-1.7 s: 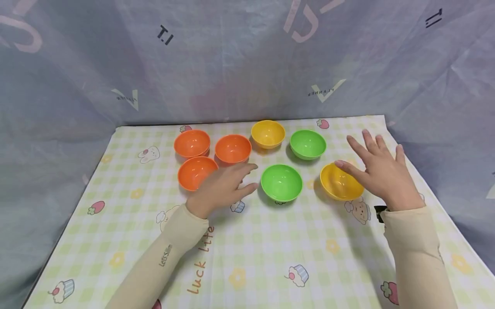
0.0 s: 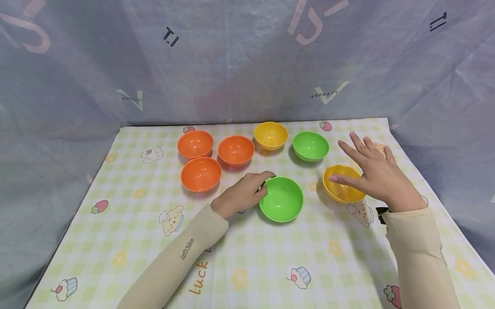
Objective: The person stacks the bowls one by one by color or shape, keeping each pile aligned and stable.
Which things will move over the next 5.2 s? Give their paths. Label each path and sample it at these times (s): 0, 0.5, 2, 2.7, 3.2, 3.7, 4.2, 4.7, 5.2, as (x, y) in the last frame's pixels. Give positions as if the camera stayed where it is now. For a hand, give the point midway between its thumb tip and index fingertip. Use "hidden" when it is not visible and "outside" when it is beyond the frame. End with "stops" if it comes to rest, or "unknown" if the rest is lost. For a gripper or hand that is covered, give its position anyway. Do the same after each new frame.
green plastic bowl: (281, 199) (279, 216) stops
left hand: (272, 182) (271, 196) (269, 201) stops

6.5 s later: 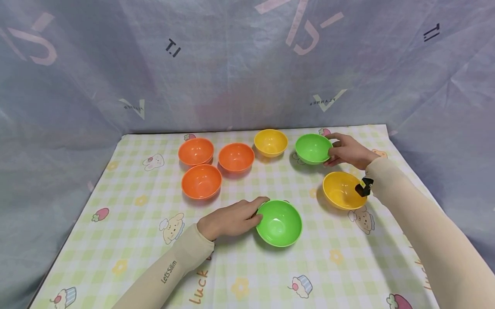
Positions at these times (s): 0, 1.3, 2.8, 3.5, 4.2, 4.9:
green plastic bowl: (279, 223) (279, 223) (279, 229) stops
green plastic bowl: (314, 149) (310, 160) (288, 201) (284, 210) (282, 215) (281, 218)
left hand: (268, 209) (268, 209) (257, 219) stops
right hand: (328, 145) (324, 152) (307, 189) (303, 197) (301, 202) (299, 203)

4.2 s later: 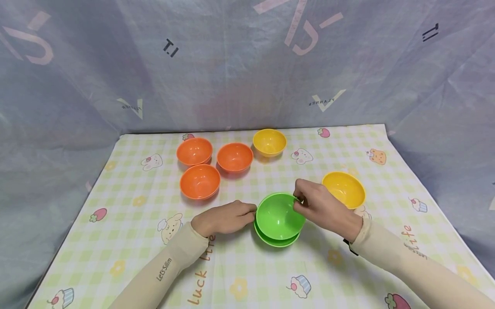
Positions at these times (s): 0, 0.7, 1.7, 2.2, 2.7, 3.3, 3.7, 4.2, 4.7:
right hand: (300, 203) (297, 204) (294, 204) (291, 204) (290, 206) stops

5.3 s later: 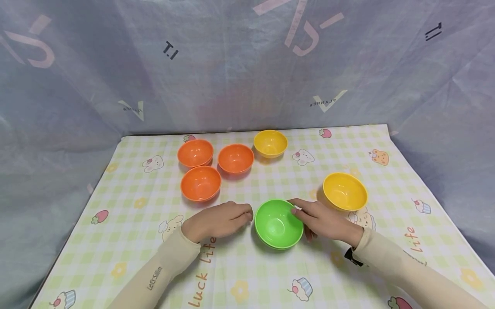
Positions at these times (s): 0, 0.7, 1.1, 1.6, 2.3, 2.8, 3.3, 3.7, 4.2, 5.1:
orange plastic bowl: (200, 184) (200, 184) (200, 184) (201, 184) (202, 184) (202, 184) (204, 186) (206, 188) (210, 189) (217, 186)
left hand: (250, 219) (194, 166) (188, 169) (189, 174) (192, 177) (192, 177) (194, 176) (196, 177) (200, 176) (206, 173)

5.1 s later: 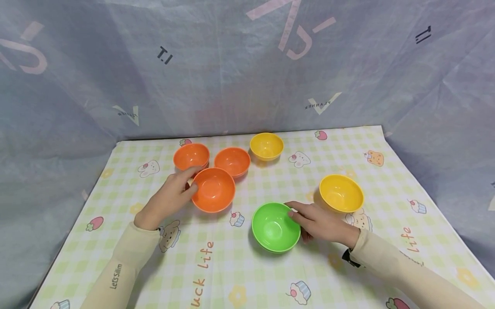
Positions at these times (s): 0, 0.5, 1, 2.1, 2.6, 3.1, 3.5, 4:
green plastic bowl: (276, 227) (276, 227) (276, 227) (276, 229) (278, 232) (278, 236) (278, 239) (278, 242)
orange plastic bowl: (213, 190) (218, 190) (226, 191) (253, 198) (263, 205) (266, 209) (269, 213) (273, 217)
left hand: (202, 177) (207, 176) (215, 178) (241, 182) (252, 191) (256, 195) (259, 198) (263, 202)

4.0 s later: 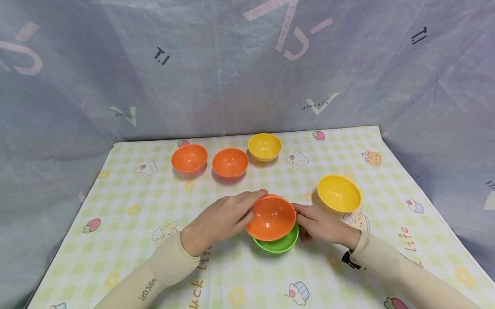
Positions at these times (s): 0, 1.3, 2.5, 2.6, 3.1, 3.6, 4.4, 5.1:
green plastic bowl: (276, 243) (275, 247) (274, 251) stops

